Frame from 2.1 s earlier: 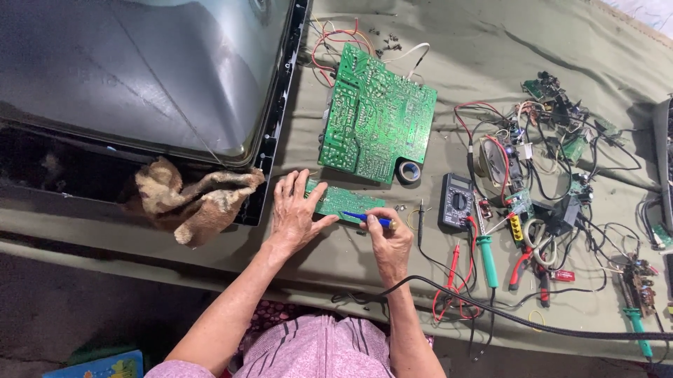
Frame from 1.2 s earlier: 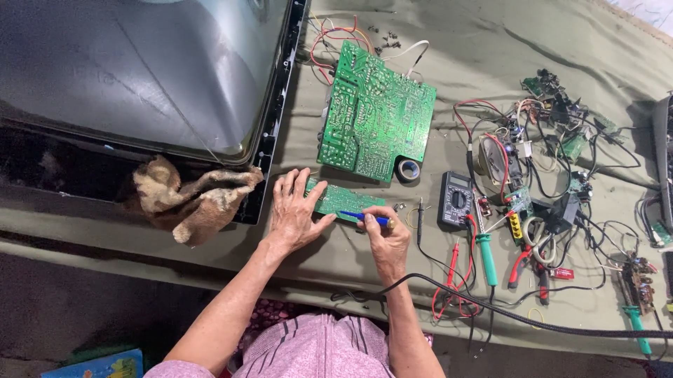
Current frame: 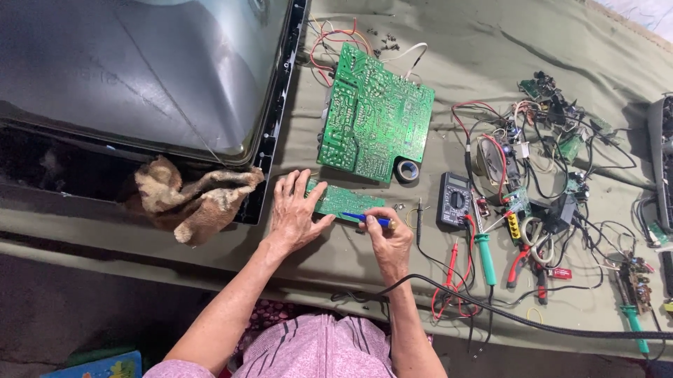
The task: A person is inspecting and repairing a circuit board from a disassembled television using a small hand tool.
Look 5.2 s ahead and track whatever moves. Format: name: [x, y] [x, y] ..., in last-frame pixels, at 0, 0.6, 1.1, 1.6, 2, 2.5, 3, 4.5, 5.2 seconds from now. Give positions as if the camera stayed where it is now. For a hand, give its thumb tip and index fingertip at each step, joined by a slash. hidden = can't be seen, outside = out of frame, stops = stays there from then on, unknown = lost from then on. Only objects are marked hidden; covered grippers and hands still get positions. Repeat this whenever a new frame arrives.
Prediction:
right hand: [369, 215]/[366, 213] [371, 216]/[367, 215] [370, 217]/[366, 215] [366, 216]/[362, 214] [366, 215]/[362, 213] [370, 216]/[366, 213] [378, 216]/[374, 214] stops

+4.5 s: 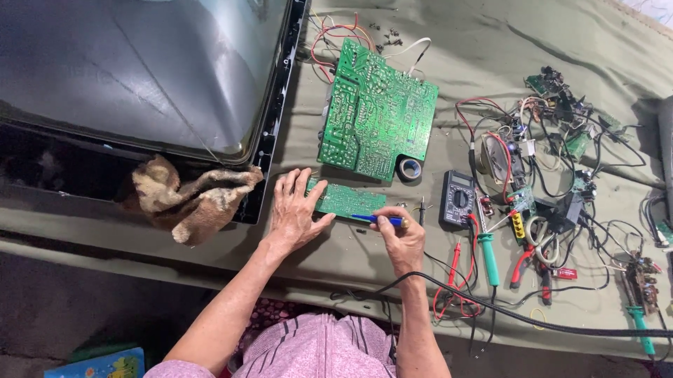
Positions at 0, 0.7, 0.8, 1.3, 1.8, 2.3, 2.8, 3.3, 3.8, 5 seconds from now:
blue pen-shaped hand tool: [376, 219] [379, 220] [380, 220] [375, 219] [377, 219] [389, 223] [386, 221] [390, 222] [391, 220] [386, 218]
right hand: [379, 217]/[376, 214] [383, 218]/[379, 216] [383, 218]/[379, 215] [379, 217]/[376, 214] [381, 217]/[378, 214] [393, 219]/[389, 217] [391, 219]/[387, 216] [395, 217]/[392, 216] [398, 216]/[395, 214] [391, 213]/[388, 212]

